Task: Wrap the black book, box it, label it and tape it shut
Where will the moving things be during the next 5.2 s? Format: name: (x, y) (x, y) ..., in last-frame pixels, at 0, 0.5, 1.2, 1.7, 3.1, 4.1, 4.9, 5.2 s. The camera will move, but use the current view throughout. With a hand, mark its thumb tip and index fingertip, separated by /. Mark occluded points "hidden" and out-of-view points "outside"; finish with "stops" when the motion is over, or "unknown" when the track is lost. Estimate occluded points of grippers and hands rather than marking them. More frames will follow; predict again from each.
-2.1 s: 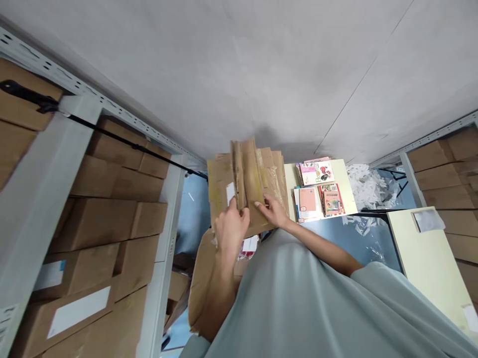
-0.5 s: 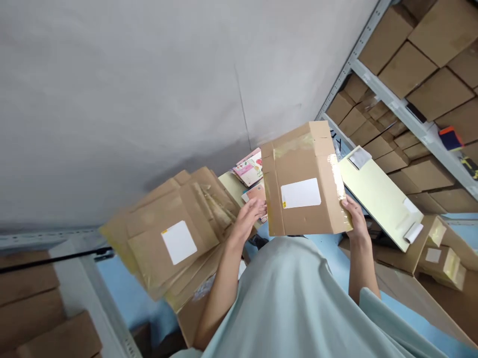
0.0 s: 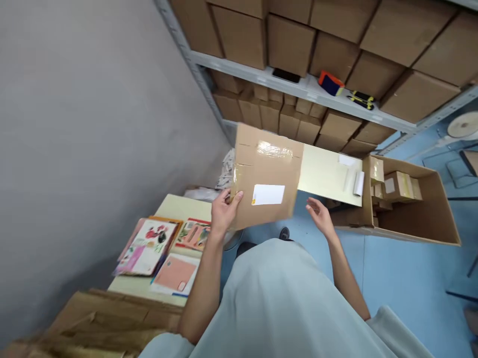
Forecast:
small cardboard box: (266, 179) (316, 148) (317, 139) (317, 145) (327, 139) (319, 140) (318, 140) (317, 136)
left hand: (244, 192)/(241, 193) (295, 157)/(297, 159) (307, 146)/(312, 147) (305, 154)/(314, 153) (306, 139)/(304, 143) (303, 146)/(301, 143) (306, 143)/(304, 145) (301, 135)/(296, 132)
right hand: (306, 204)/(306, 199) (333, 154)/(339, 153) (338, 152)/(340, 159) (334, 158)/(333, 161) (340, 147)/(337, 152) (329, 155)/(328, 151) (322, 163)/(323, 156) (326, 153)/(326, 152)

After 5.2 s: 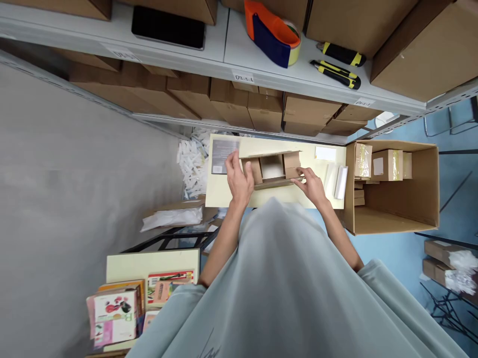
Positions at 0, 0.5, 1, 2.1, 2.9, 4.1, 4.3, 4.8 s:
orange and blue tape dispenser: (273, 35) (273, 35) (273, 35) (273, 35) (270, 95) (254, 180) (255, 189) (273, 201)
left hand: (247, 163)/(242, 152) (258, 170)/(257, 166) (260, 172)/(253, 171) (260, 98)/(262, 96) (237, 134)/(246, 142) (211, 180)/(218, 172) (222, 182)/(221, 177) (229, 187)/(232, 189)
right hand: (293, 177)/(295, 169) (294, 172)/(294, 159) (291, 174)/(301, 166) (299, 98)/(302, 80) (267, 110)/(269, 110) (245, 196)/(254, 190) (249, 205)/(258, 198) (270, 210)/(283, 209)

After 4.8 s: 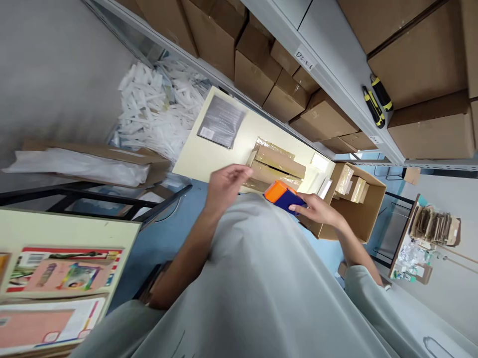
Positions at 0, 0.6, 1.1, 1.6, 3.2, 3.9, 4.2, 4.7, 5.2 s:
small cardboard box: (275, 167) (275, 167) (269, 167) (280, 170) (285, 175) stops
orange and blue tape dispenser: (285, 197) (290, 173) (289, 174) (286, 176) hidden (344, 68) (341, 37) (343, 48) (343, 48)
left hand: (250, 169)/(247, 171) (240, 157)/(237, 159) (249, 160)/(239, 152) (271, 185)/(268, 152) (271, 188)/(265, 151) (339, 116)/(353, 90) (314, 120)/(319, 99) (262, 164)/(252, 155) (266, 164)/(260, 156)
right hand: (288, 206)/(292, 207) (291, 178)/(294, 180) (290, 179)/(297, 181) (285, 182)/(296, 182) unknown

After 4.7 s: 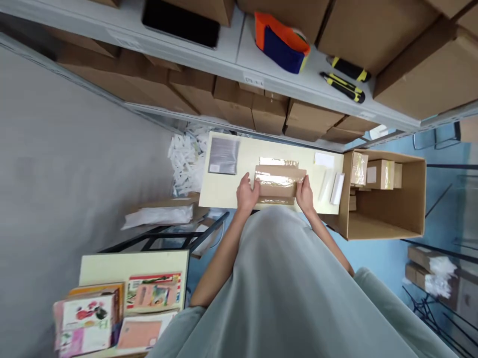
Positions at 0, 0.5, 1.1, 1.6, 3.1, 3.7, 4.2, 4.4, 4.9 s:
small cardboard box: (278, 182) (280, 182) (281, 172) hidden (278, 167) stops
black book in clear wrap: (223, 156) (223, 156) (223, 156) (223, 156) (223, 156) (225, 151) (202, 147) (205, 140) (279, 168)
left hand: (257, 179)/(249, 173) (261, 177)/(257, 171) (255, 190)/(256, 183) unknown
right hand: (300, 180)/(307, 173) (298, 180)/(297, 176) (294, 193)/(297, 184) unknown

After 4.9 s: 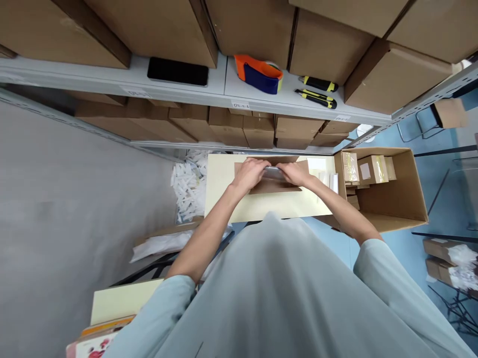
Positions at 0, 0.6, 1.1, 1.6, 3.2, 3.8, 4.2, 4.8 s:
small cardboard box: (272, 176) (272, 176) (272, 177) (272, 175) (272, 186) (271, 185) (263, 182) (263, 182)
left hand: (265, 172)/(272, 168) (262, 177)/(266, 176) (253, 190)/(237, 177) (258, 180)/(251, 167) (266, 175)/(264, 174) (296, 170)/(295, 168) (316, 170)/(316, 168) (315, 173)/(317, 165)
right hand: (282, 173)/(275, 170) (275, 177)/(272, 176) (300, 181)/(302, 175) (286, 182)/(289, 170) (311, 168)/(307, 167) (311, 172)/(305, 170) (325, 162)/(321, 162) (339, 164)/(334, 167)

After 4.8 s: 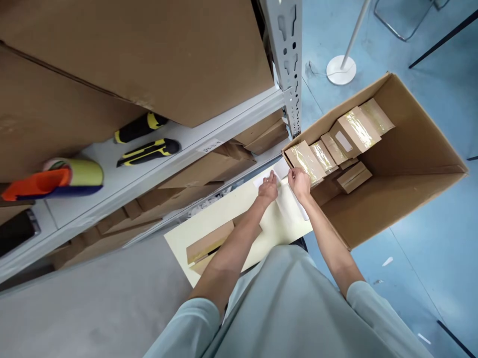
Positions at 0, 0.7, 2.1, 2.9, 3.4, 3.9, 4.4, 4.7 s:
white shipping label: (279, 171) (286, 174) (278, 183) (157, 299) outside (95, 355) (100, 357) (117, 352)
left hand: (275, 191)/(276, 175) (274, 191)/(279, 176) (254, 186)/(273, 184) outside/(150, 338) outside outside outside outside
right hand: (291, 171)/(290, 175) (296, 180)/(295, 184) (270, 201)/(270, 200) (110, 348)/(162, 316) outside outside outside outside

